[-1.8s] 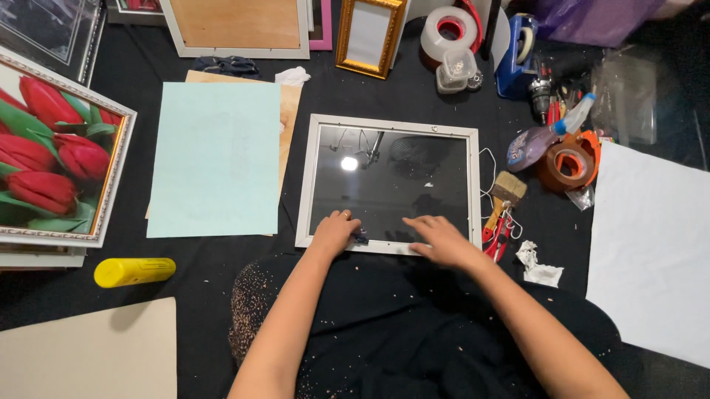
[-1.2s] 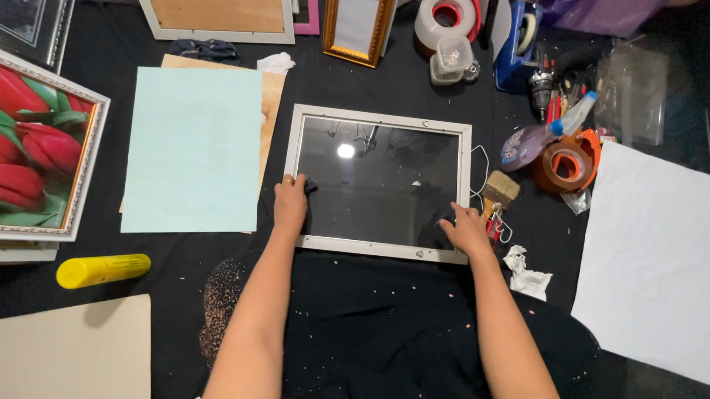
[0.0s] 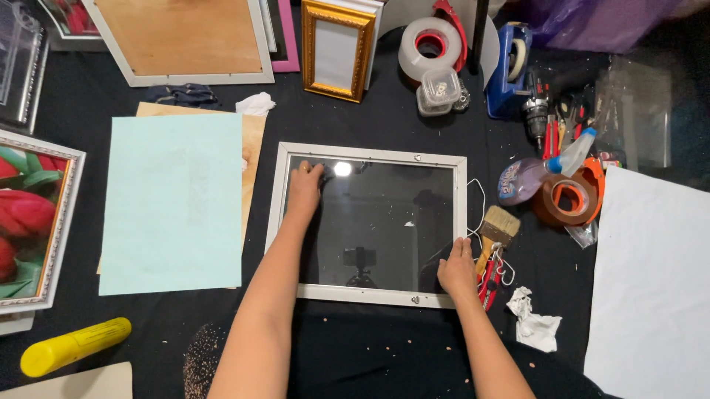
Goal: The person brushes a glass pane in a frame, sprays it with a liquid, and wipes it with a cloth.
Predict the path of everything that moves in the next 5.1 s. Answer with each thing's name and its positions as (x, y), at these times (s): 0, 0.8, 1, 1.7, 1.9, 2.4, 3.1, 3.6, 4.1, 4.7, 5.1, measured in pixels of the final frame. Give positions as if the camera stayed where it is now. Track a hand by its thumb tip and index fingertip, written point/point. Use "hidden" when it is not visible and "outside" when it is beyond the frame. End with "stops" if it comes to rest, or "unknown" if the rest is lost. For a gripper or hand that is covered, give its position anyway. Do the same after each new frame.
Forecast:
small dark blue cloth: (321, 178) (348, 252) (350, 232) (360, 159) (361, 182) (363, 244) (366, 237) (382, 167) (388, 277) (414, 226) (422, 186)
left hand: (313, 180)/(318, 177) (335, 257)/(343, 256) (337, 238)/(343, 235) (349, 161)/(354, 158) (348, 185)/(355, 182) (350, 246)/(358, 244) (349, 249)/(358, 239) (377, 171)/(377, 167) (381, 291)/(389, 282) (407, 235)/(409, 232) (415, 193)/(420, 189)
right hand: (443, 262)/(460, 240) (434, 248)/(442, 226) (437, 251)/(442, 225) (444, 265)/(446, 237) (438, 260)/(443, 233) (429, 240)/(434, 215) (435, 245)/(442, 227) (440, 255)/(445, 238) (439, 255)/(443, 239) (442, 266)/(448, 248) (442, 265)/(448, 247)

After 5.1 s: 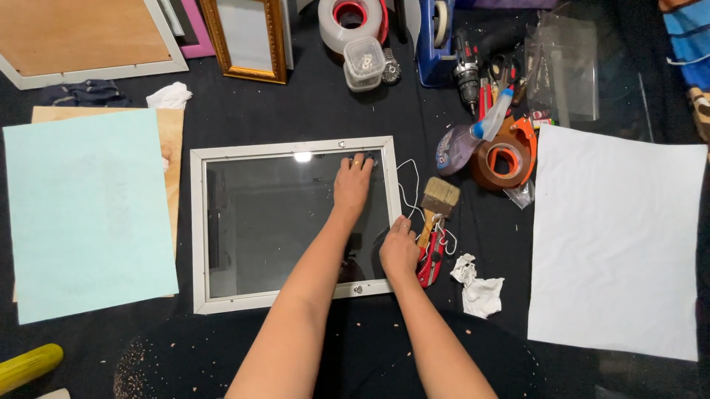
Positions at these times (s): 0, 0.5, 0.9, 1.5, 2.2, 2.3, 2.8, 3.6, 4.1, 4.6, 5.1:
small dark blue cloth: (369, 161) (381, 204) (380, 221) (372, 154) (386, 258) (385, 254) (361, 152) (343, 253) (317, 170) (315, 179) (317, 264)
left hand: (363, 169)/(367, 165) (377, 215)/(383, 208) (381, 234)/(389, 226) (368, 168)/(376, 157) (383, 269)/(393, 267) (381, 263)/(390, 258) (354, 161)/(363, 154) (337, 262)/(343, 262) (311, 174)/(312, 174) (311, 187)/(316, 186) (308, 285)/(312, 284)
right hand: (397, 238)/(402, 219) (398, 231)/(401, 215) (395, 230)/(401, 214) (401, 232)/(402, 214) (403, 226)/(404, 206) (404, 228)/(405, 208) (403, 229)/(405, 212) (409, 221)/(412, 203) (412, 231)/(415, 210) (414, 231)/(417, 211) (421, 238)/(424, 213)

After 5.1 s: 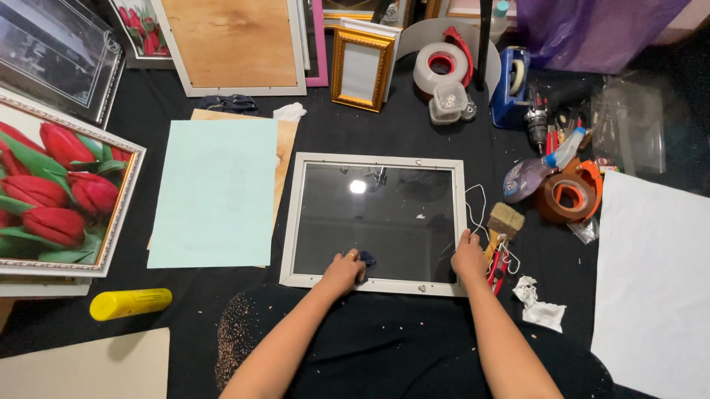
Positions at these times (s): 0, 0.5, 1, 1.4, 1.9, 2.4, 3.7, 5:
small dark blue cloth: (366, 262) (360, 213) (366, 163) (380, 229) (378, 243) (388, 242) (329, 167) (323, 179)
left hand: (354, 281)/(359, 280) (349, 219)/(358, 216) (361, 165)/(362, 161) (371, 235)/(379, 234) (349, 236)/(349, 219) (317, 217)/(307, 211) (316, 229)/(313, 209) (312, 226)/(313, 211)
right hand: (463, 253)/(468, 232) (463, 244)/(466, 227) (462, 243)/(467, 227) (464, 244)/(468, 227) (443, 234)/(444, 220) (384, 253)/(376, 245) (332, 172)/(333, 167) (327, 183)/(328, 176)

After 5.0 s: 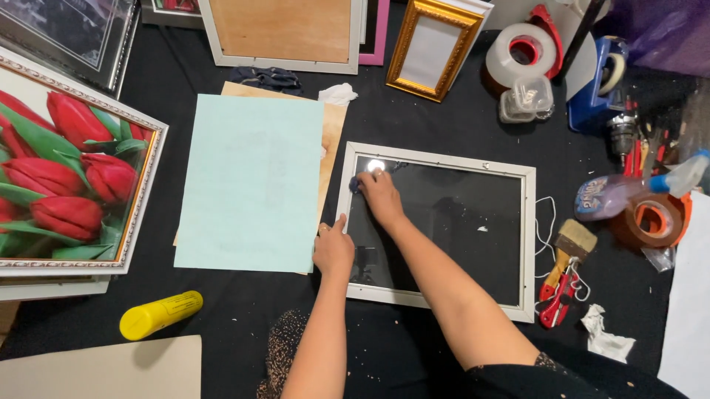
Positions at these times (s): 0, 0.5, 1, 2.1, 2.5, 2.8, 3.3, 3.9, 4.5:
small dark blue cloth: (356, 184) (366, 202) (390, 280) (471, 218) (486, 219) (366, 216) (448, 186) (419, 186) (492, 233)
right hand: (360, 187)/(362, 180) (370, 210)/(371, 205) (399, 281)/(398, 278) (475, 230)/(475, 213) (481, 231)/(492, 217) (368, 231)/(367, 215) (458, 193)/(453, 182) (412, 202)/(423, 185) (500, 243)/(497, 229)

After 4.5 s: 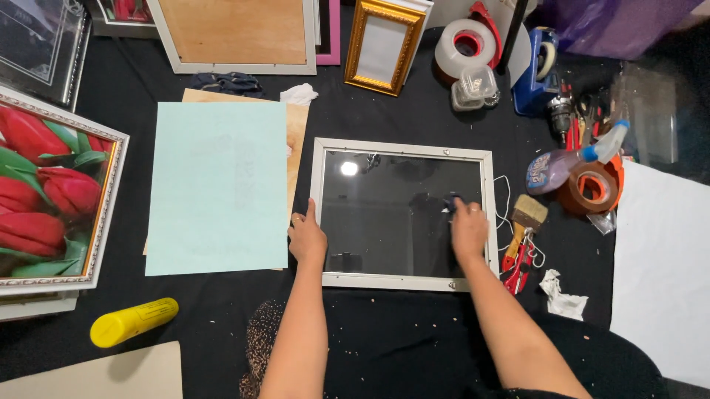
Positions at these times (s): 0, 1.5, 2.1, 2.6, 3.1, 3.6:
small dark blue cloth: (453, 204) (346, 198) (471, 221) (340, 223) (408, 242) (406, 245)
left hand: (315, 229)/(311, 204) (320, 257)/(315, 227) (315, 252)/(310, 221) (312, 258)/(309, 221) (308, 253)/(306, 218) (315, 253)/(309, 219)
right hand: (461, 213)/(457, 200) (346, 211)/(350, 194) (476, 234)/(477, 220) (350, 235)/(344, 222) (415, 245)/(414, 238) (415, 248)/(408, 236)

